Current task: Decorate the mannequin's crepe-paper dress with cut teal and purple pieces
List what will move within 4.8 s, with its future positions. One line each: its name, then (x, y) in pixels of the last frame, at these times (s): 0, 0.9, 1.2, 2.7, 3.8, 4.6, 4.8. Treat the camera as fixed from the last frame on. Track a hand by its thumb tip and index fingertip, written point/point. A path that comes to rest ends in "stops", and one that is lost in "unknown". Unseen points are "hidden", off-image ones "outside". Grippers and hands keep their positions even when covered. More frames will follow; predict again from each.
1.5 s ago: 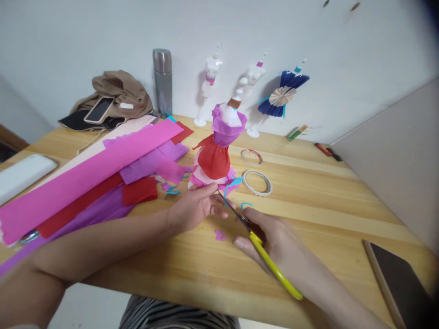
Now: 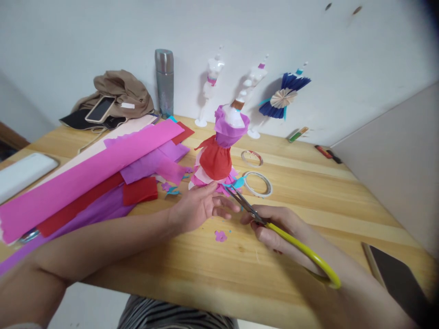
yellow and red handled scissors: (265, 223) (260, 218) (261, 217) (259, 219) (258, 213) (259, 220) (260, 222)
left hand: (222, 178)/(227, 193) (222, 181)/(227, 193) (223, 181)/(224, 193) (230, 192)/(232, 196) (235, 202)/(231, 209) (233, 205)/(229, 212) (232, 207)/(229, 215)
right hand: (252, 226)/(247, 233) (247, 220)/(245, 233) (250, 217)/(249, 234) (250, 224)/(251, 235) (250, 214)/(245, 228) (246, 224)/(245, 233) (248, 229)/(242, 231)

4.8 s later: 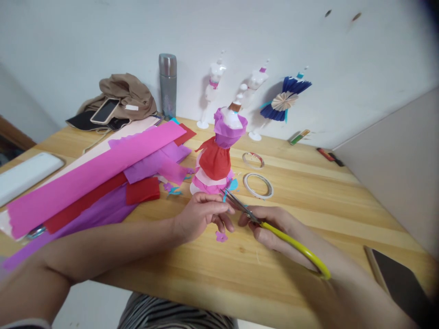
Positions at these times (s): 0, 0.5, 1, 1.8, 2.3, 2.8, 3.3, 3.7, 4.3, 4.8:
thin teal paper strip: (225, 197) (228, 203) (227, 202) (227, 202) (228, 204) (227, 231) (231, 227) stops
left hand: (233, 207)/(230, 215) (238, 214)/(236, 226) (235, 216)/(237, 225) (231, 216)/(234, 223) (235, 217)/(233, 225) (228, 237)/(221, 236) (229, 210)/(212, 220) (230, 199)/(219, 202) (223, 181)/(210, 187) (222, 186)/(215, 188)
right hand: (248, 229)/(243, 231) (253, 228)/(254, 236) (259, 228)/(251, 235) (255, 222)/(259, 232) (256, 230)/(242, 230) (256, 237)/(246, 220) (259, 225)/(247, 214) (234, 183)/(232, 182) (234, 166)/(239, 184) (220, 178)/(235, 176)

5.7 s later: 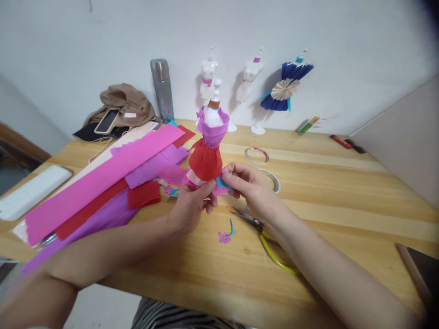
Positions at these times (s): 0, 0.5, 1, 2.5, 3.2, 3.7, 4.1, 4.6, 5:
yellow and red handled scissors: (261, 228) (261, 228) (261, 228) (262, 229) (259, 227) (255, 224) (251, 227) (248, 226) (245, 224)
mannequin in purple, red and pink paper dress: (209, 153) (211, 154) (211, 153) (215, 151) stops
left hand: (222, 178)/(212, 185) (224, 186)/(213, 191) (222, 184)/(213, 194) (230, 178)/(210, 183) (230, 182)/(216, 189) (229, 181)/(217, 196) stops
right hand: (214, 173)/(224, 180) (208, 177)/(224, 184) (217, 185)/(232, 192) (276, 237)/(256, 215) unknown

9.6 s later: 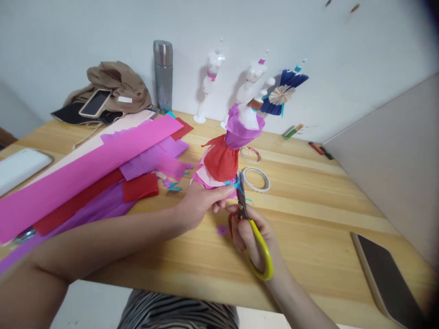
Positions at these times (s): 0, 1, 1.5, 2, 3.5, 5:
right hand: (236, 220)/(224, 211) (233, 218)/(219, 215) (228, 217)/(216, 212) (227, 217)/(219, 213) (243, 214)/(225, 213) (242, 209)/(224, 213)

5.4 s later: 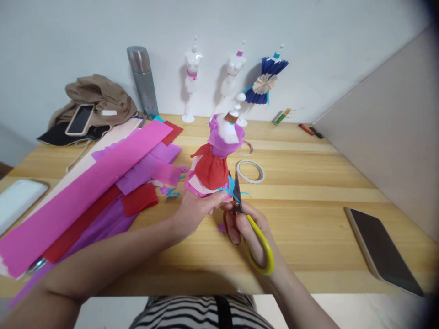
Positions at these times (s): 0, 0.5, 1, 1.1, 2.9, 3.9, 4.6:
mannequin in purple, red and pink paper dress: (217, 158) (217, 158) (216, 158) (216, 157) (213, 151) (208, 139) (210, 144)
left hand: (230, 188)/(214, 200) (232, 187)/(214, 199) (230, 188)/(214, 199) (230, 188)/(214, 199) (211, 187)/(205, 191) (208, 180)/(206, 185) (206, 183)/(205, 186)
right hand: (237, 213)/(223, 215) (236, 213)/(223, 214) (237, 212)/(224, 211) (236, 212)/(224, 211) (238, 220)/(243, 208) (219, 176)/(210, 180) (230, 171)/(226, 180)

